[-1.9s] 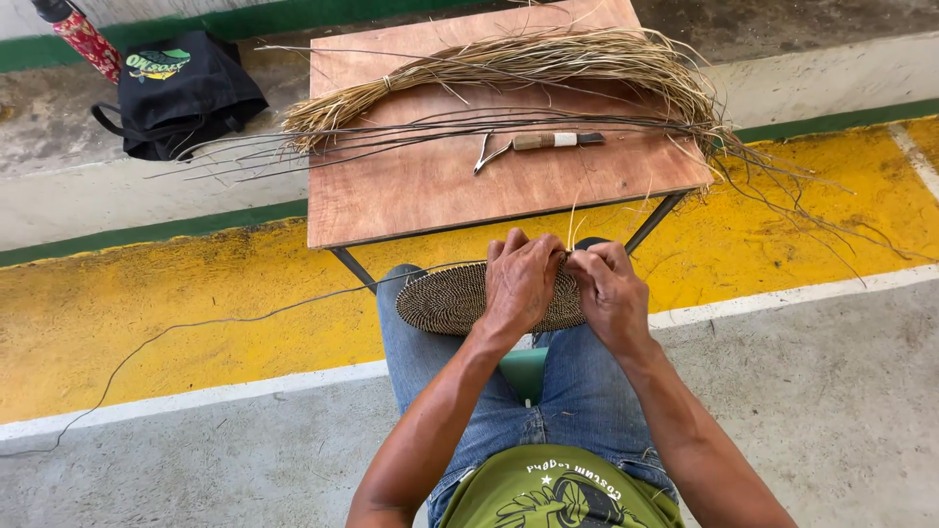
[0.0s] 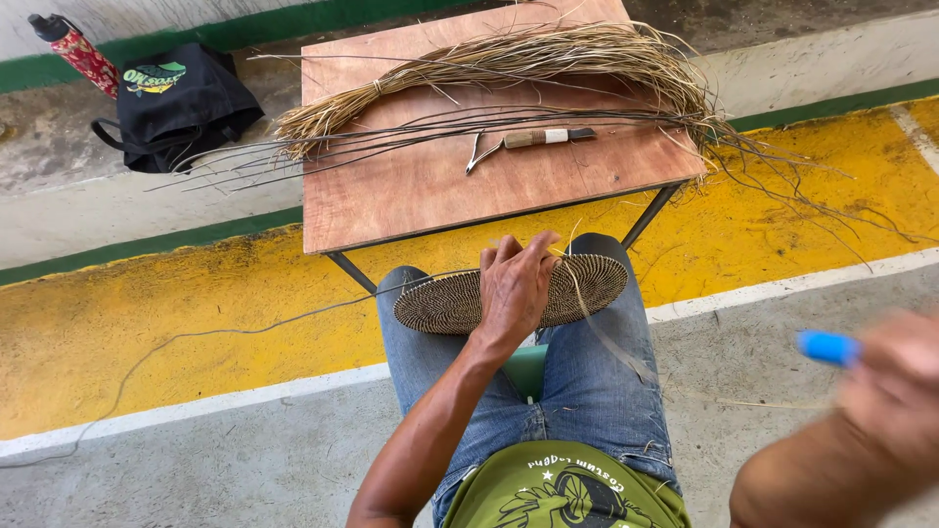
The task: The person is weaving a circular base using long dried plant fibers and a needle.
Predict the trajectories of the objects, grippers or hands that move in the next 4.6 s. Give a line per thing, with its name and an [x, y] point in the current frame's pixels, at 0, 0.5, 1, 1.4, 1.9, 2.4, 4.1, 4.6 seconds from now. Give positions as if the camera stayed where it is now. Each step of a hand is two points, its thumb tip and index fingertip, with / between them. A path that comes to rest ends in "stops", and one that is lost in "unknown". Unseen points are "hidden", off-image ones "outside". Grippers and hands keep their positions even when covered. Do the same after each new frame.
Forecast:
blue-handled needle awl: [833, 349] [610, 260] [613, 261] [601, 262] hidden hidden hidden [601, 255]
pale weaving fiber strand: [624, 356] [585, 303] [670, 297] [640, 269] [625, 254] [597, 206] hidden [635, 304]
left hand: [558, 260]/[555, 235] [555, 270]/[550, 263] [557, 272]/[549, 267] [557, 274]/[552, 268] [552, 269]/[557, 257] [557, 268]/[561, 260] [546, 260]/[554, 250] [547, 270]/[546, 260]
right hand: [935, 263]/[906, 247] [576, 242]/[576, 234] [581, 247]/[580, 241] [571, 259]/[572, 244] [565, 257]/[566, 230] [577, 245]/[576, 238] unknown

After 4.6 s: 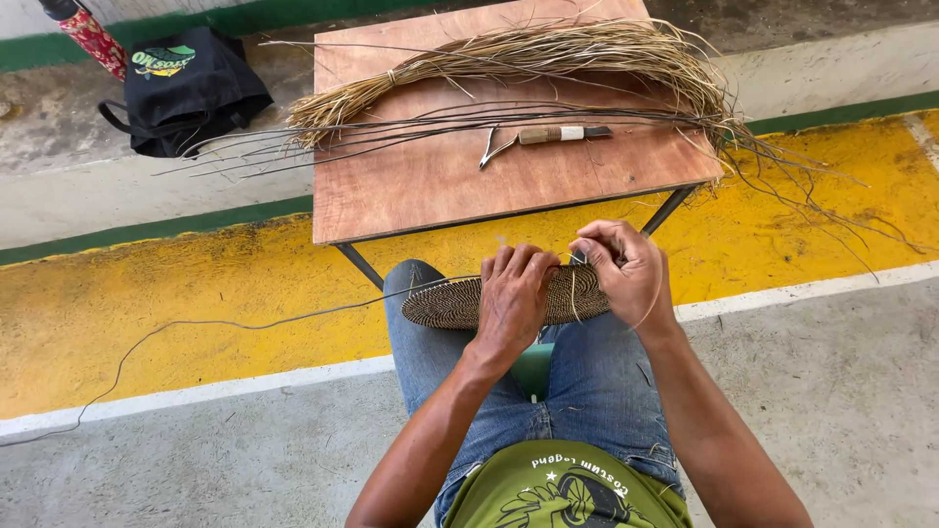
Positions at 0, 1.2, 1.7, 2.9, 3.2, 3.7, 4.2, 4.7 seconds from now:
oval woven fiber base: [511, 298] [509, 305] [514, 322] [512, 329] [511, 324] [511, 313] [515, 286] [524, 286]
pale weaving fiber strand: [646, 311] [582, 297] [626, 259] [591, 362] [629, 275] [633, 260] [598, 201] [578, 181]
left hand: [558, 273]/[557, 263] [558, 277]/[556, 271] [550, 317]/[538, 304] [529, 344]/[514, 334] [533, 328]/[509, 326] [548, 312]/[542, 299] [548, 236]/[552, 230] [555, 245]/[564, 235]
right hand: [582, 243]/[580, 235] [577, 258]/[575, 233] [595, 312]/[597, 298] [589, 340]/[572, 320] [579, 333]/[565, 317] [577, 307]/[563, 290] [572, 255]/[577, 233] [572, 224]/[574, 220]

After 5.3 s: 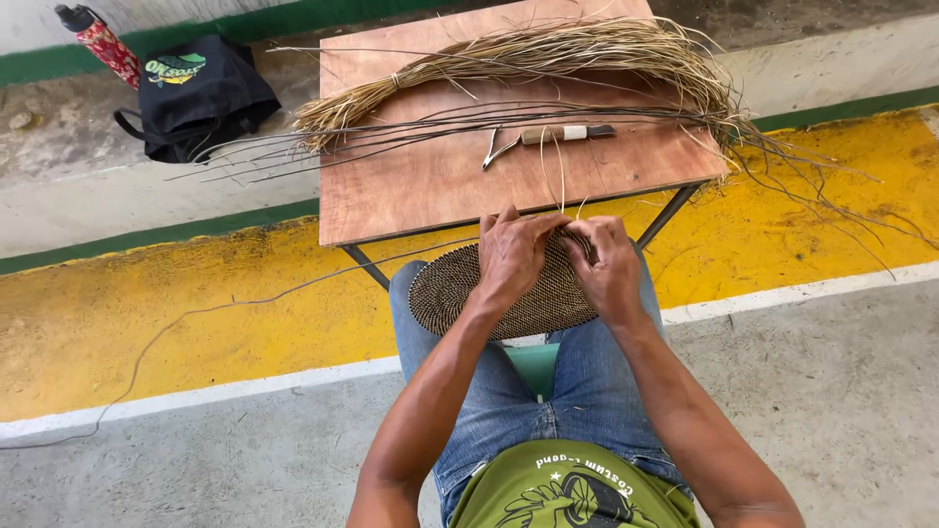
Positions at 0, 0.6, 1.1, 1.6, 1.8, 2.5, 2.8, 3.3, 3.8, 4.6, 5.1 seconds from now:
blue-handled needle awl: hidden hidden [739, 307] [668, 272] [652, 264] [604, 240] hidden hidden hidden hidden hidden
pale weaving fiber strand: [559, 173] [554, 193] [694, 277] [585, 315] [591, 294] [573, 276] [575, 268] [584, 220] [551, 206] [562, 259] [657, 310]
left hand: [551, 231]/[566, 215] [549, 242]/[564, 224] [551, 237]/[562, 225] [551, 250]/[545, 245] [542, 259]/[549, 246] [549, 262]/[549, 253] [550, 261]/[555, 245] [554, 254]/[555, 249] [551, 252]/[570, 237] [556, 241]/[566, 232] [554, 243]/[560, 228]
right hand: [565, 239]/[574, 225] [561, 250]/[562, 239] [779, 252]/[774, 259] [599, 227]/[590, 206] [574, 225]/[573, 221] [576, 231]/[577, 226] [575, 231]/[575, 212] [576, 251]/[577, 240] [567, 222]/[570, 215] [602, 249]/[602, 248] [817, 360]/[813, 391]

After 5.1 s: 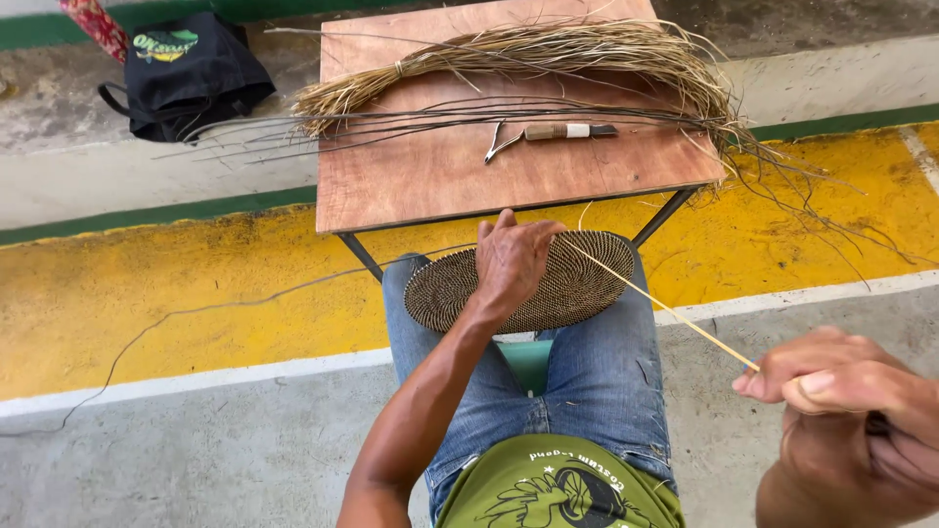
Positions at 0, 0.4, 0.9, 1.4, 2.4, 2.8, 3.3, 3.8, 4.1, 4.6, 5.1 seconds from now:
oval woven fiber base: [518, 282] [516, 290] [512, 296] [512, 298] [514, 302] [515, 297] [515, 294] [520, 285] stops
blue-handled needle awl: hidden hidden hidden hidden [624, 320] [626, 321] hidden hidden hidden hidden [702, 372]
pale weaving fiber strand: [663, 307] [588, 322] [602, 316] [608, 315] [605, 303] [592, 297] [587, 205] [564, 206] [560, 198] [550, 222] [636, 295]
left hand: [554, 241]/[560, 227] [544, 258]/[552, 246] [548, 270]/[544, 260] [548, 273]/[545, 264] [552, 280]/[549, 270] [549, 276]/[554, 261] [549, 260]/[550, 256] [544, 248]/[564, 232] [543, 246]/[556, 228] [543, 242]/[557, 226] [543, 240]/[551, 231]
right hand: [820, 357]/[816, 387] [620, 236]/[613, 220] [572, 240]/[570, 236] [572, 251]/[568, 247] [572, 261]/[567, 272] [571, 253]/[567, 256] [571, 244]/[579, 238] [572, 213]/[576, 206] [557, 252]/[561, 237] [568, 268]/[564, 267] [767, 326]/[762, 348]

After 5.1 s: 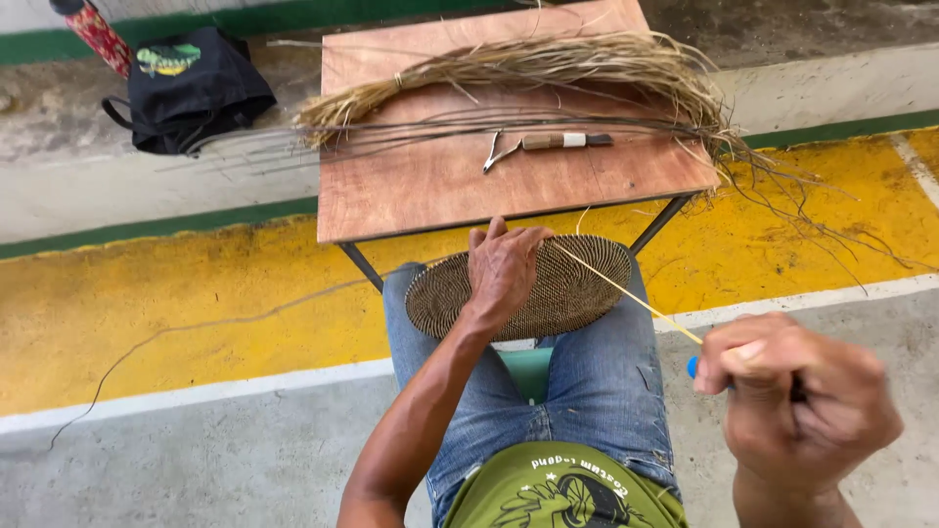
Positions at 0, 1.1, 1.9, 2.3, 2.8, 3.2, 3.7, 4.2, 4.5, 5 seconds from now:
oval woven fiber base: [518, 287] [507, 304] [506, 310] [508, 312] [509, 310] [528, 288] [551, 294] [555, 297] stops
blue-handled needle awl: [697, 368] hidden [606, 326] [603, 326] [616, 311] [604, 422] [597, 384] [590, 343] [591, 347] [588, 332]
pale weaving fiber strand: [631, 293] [593, 316] [614, 312] [613, 314] [591, 321] [587, 261] [578, 262] [598, 263] [605, 262] [604, 258]
left hand: [539, 240]/[546, 231] [542, 280]/[535, 272] [548, 286]/[543, 278] [551, 286]/[543, 278] [549, 282]/[540, 278] [544, 265]/[531, 263] [561, 276]/[549, 270] [564, 284]/[555, 278] [566, 285]/[556, 283] [571, 290]/[560, 289]
right hand: [760, 322]/[756, 343] [561, 258]/[559, 253] [570, 260]/[570, 254] [569, 264]/[570, 255] [592, 254]/[591, 243] [578, 381]/[584, 356] [582, 315]/[579, 285] [588, 312]/[578, 284] [588, 320]/[584, 289] [590, 318]/[586, 287]

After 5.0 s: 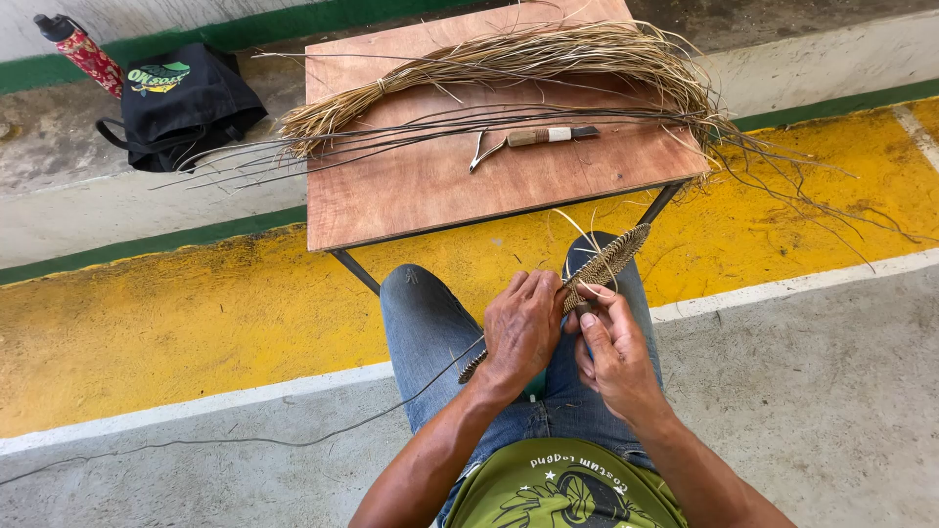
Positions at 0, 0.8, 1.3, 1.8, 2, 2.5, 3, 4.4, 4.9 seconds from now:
blue-handled needle awl: [585, 334] [591, 319] [600, 342] [585, 342] [581, 349] [571, 324] [570, 321] [569, 331] [562, 331]
pale weaving fiber strand: [597, 260] [583, 262] [564, 243] [567, 247] [577, 256] [589, 247] [583, 256] [598, 272] [599, 269]
left hand: [565, 292]/[554, 292] [567, 299]/[554, 301] [551, 288]/[541, 278] [551, 287]/[542, 278] [556, 292]/[546, 289] [552, 294]/[540, 287] [555, 298]/[541, 295] [551, 310]/[538, 302] [544, 310]/[532, 301]
right hand: [586, 321]/[581, 289] [593, 329]/[579, 298] [591, 314]/[569, 286] [576, 315]/[564, 286] [574, 321]/[567, 291] [568, 328]/[559, 292] [574, 323]/[566, 291] [568, 339]/[560, 305] [563, 342]/[554, 305]

